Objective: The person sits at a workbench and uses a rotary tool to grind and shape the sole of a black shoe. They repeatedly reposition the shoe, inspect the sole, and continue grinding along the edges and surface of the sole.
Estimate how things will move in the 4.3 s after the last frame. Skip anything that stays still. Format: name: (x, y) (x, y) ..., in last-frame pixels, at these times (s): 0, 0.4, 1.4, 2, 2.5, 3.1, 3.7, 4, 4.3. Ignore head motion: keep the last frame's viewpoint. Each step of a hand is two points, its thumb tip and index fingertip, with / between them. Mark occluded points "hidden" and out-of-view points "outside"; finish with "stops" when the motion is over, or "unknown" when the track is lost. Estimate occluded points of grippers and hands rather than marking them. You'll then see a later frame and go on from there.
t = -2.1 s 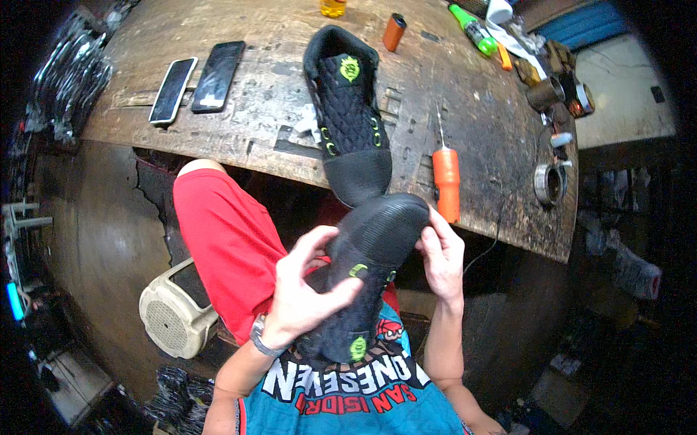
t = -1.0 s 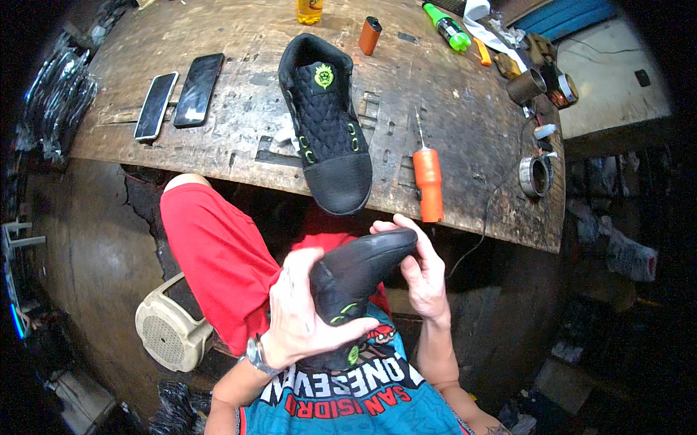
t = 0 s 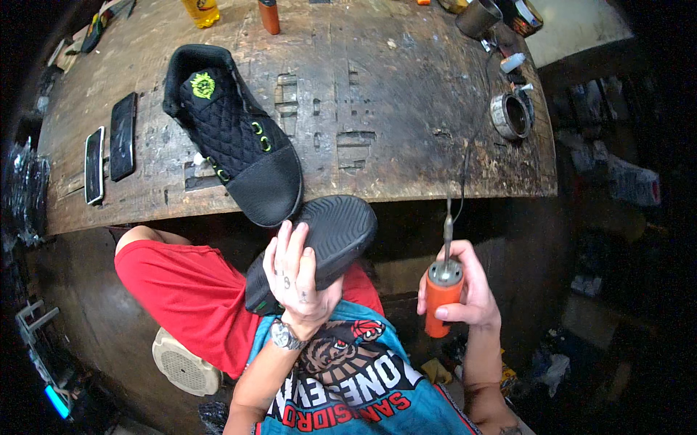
black high-top shoe with green logo: (313, 253) (321, 244) stops
orange rotary tool: (443, 289) (439, 291) (431, 302) (417, 303) (415, 300) (409, 303) (414, 301) stops
left hand: (332, 260)/(314, 244) (340, 255)/(331, 243) (341, 258)/(333, 244) (343, 255)/(331, 239) stops
right hand: (432, 314)/(441, 255) (414, 306)/(432, 277) (407, 313)/(425, 283) (393, 311)/(412, 284) (389, 308)/(409, 282) (385, 311)/(404, 284) (388, 309)/(408, 283) (390, 316)/(411, 289) (390, 313)/(413, 287)

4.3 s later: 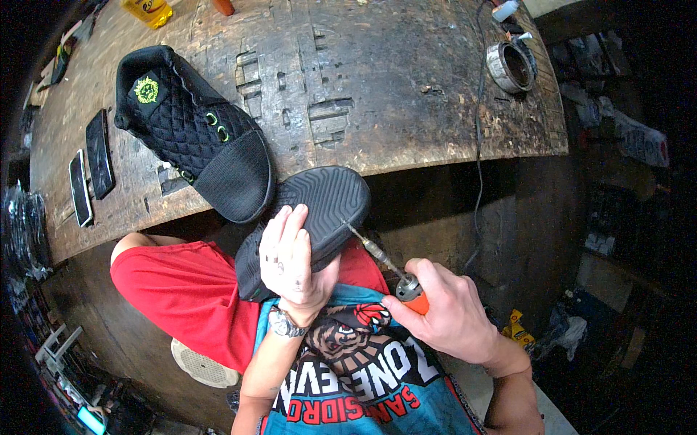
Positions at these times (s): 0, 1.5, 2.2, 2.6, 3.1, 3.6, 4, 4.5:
black high-top shoe with green logo: (305, 232) (299, 239) (297, 239) (296, 238) (298, 242) (297, 245) (294, 244) (292, 260)
orange rotary tool: (413, 294) (407, 274) (403, 274) (401, 273) (405, 280) (403, 285) (396, 285) (433, 237)
left hand: (330, 239)/(307, 226) (309, 240)/(287, 200) (306, 239)/(285, 199) (305, 238)/(284, 198) (312, 243)/(291, 200) (316, 244)/(292, 199) (312, 242)/(289, 197) (313, 248)/(297, 201)
right hand: (388, 301)/(412, 270) (386, 280)/(402, 248) (385, 280)/(400, 251) (385, 280)/(399, 251) (381, 286)/(402, 261) (377, 290)/(401, 264) (370, 292)/(391, 262) (417, 243)/(424, 221)

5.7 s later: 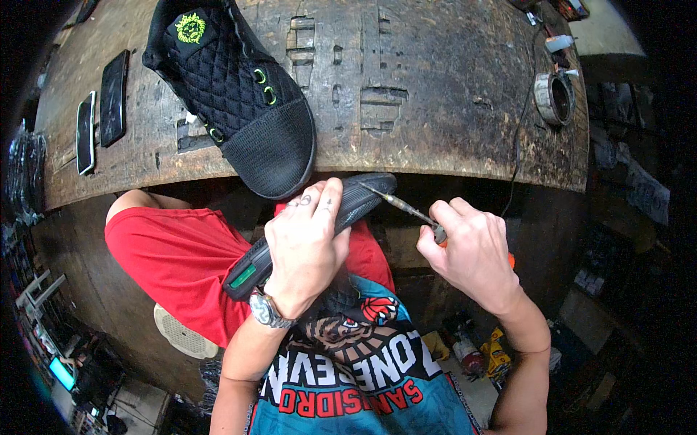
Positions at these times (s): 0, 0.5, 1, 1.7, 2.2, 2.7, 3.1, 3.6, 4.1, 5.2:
orange rotary tool: (445, 236) (444, 238) (442, 240) (438, 244) (435, 247) (447, 236) (454, 212) (449, 214) (450, 213) (430, 240)
left hand: (337, 231)/(335, 178) (338, 231)/(334, 178) (341, 224)/(334, 179) (340, 228)/(334, 178) (341, 228)/(330, 178) (341, 228)/(321, 175) stops

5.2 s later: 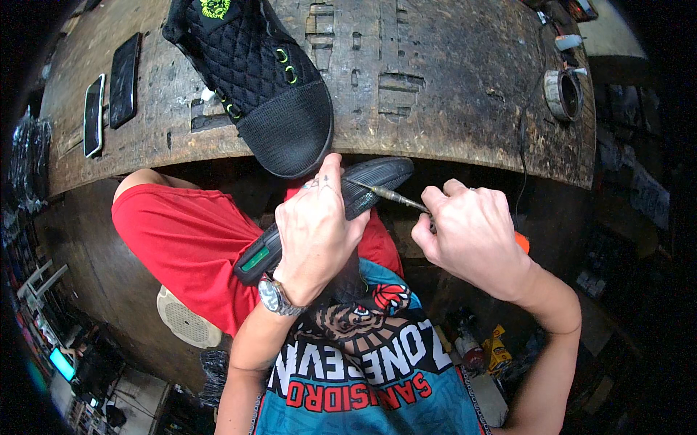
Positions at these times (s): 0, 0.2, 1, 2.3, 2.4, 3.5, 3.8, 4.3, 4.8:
black high-top shoe with green logo: (326, 226) (325, 226) (328, 225) (346, 247) (349, 245) (346, 252) (345, 254) (338, 253) (337, 256)
orange rotary tool: (446, 223) (443, 227) (453, 221) (440, 132) (436, 116) (404, 87) stops
left hand: (358, 210)/(337, 156) (357, 211)/(337, 157) (356, 211)/(340, 160) (347, 203)/(306, 153) (350, 201)/(309, 153) (366, 207)/(320, 161) (365, 209)/(321, 163) (368, 209)/(323, 161) (382, 210)/(333, 164)
right hand: (428, 221)/(440, 214) (424, 220)/(437, 215) (441, 214)/(453, 214) (420, 152)/(457, 95) (415, 144)/(458, 81) (359, 192)/(342, 165) (361, 199)/(349, 177) (358, 193)/(352, 176) (363, 193)/(367, 175)

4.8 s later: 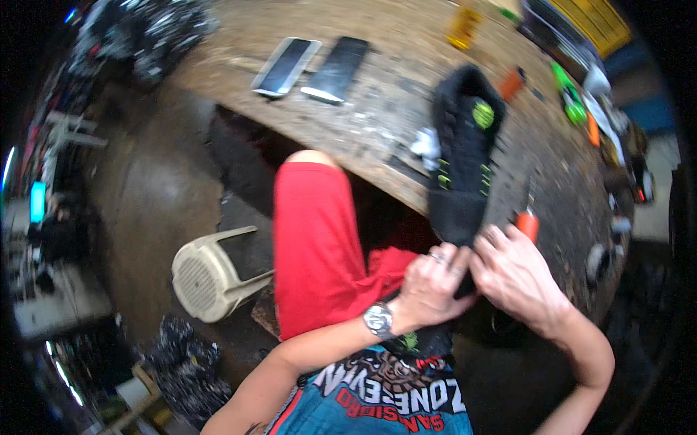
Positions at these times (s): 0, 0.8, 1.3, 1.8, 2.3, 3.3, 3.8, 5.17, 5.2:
black high-top shoe with green logo: (433, 310) (437, 313) (438, 311) (440, 313) (439, 313) (442, 310) (441, 310) (444, 301) (445, 300)
right hand: (481, 277)/(488, 268) (477, 270)/(480, 259) (477, 275)/(477, 261) (477, 276)/(478, 265) (479, 268)/(485, 261) (482, 265)/(479, 255) (475, 265)/(478, 258) (509, 237)/(514, 243) (509, 236)/(514, 242)

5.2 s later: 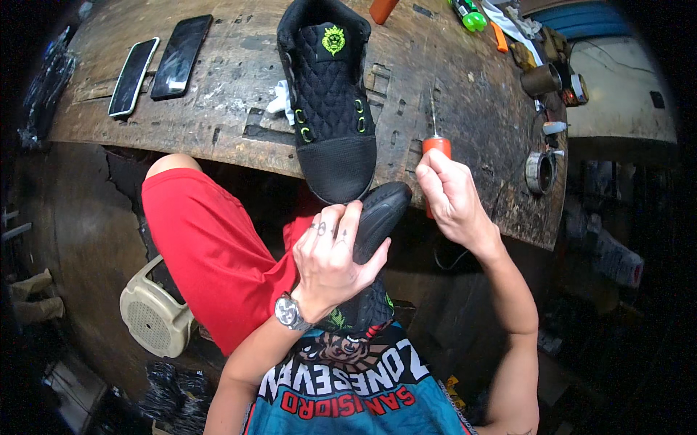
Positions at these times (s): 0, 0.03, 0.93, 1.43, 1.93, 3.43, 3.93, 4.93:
black high-top shoe with green logo: (362, 266) (362, 265) (368, 247) (364, 260) (356, 268) (277, 261) (273, 266) (270, 265)
orange rotary tool: (437, 158) (437, 158) (436, 162) (457, 203) (455, 288) (314, 330) (314, 331) (307, 333)
left hand: (380, 240)/(358, 202) (381, 240)/(358, 201) (382, 250)/(365, 210) (390, 239)/(365, 202) (389, 240)/(414, 179) (209, 190)/(227, 210) (209, 197)/(220, 211) (212, 198)/(221, 208)
right hand: (416, 171)/(425, 177) (416, 171)/(425, 176) (434, 170)/(447, 145) (452, 210)/(448, 165) (449, 299)/(439, 236) (303, 338)/(302, 256) (300, 332)/(299, 262) (297, 335)/(296, 258)

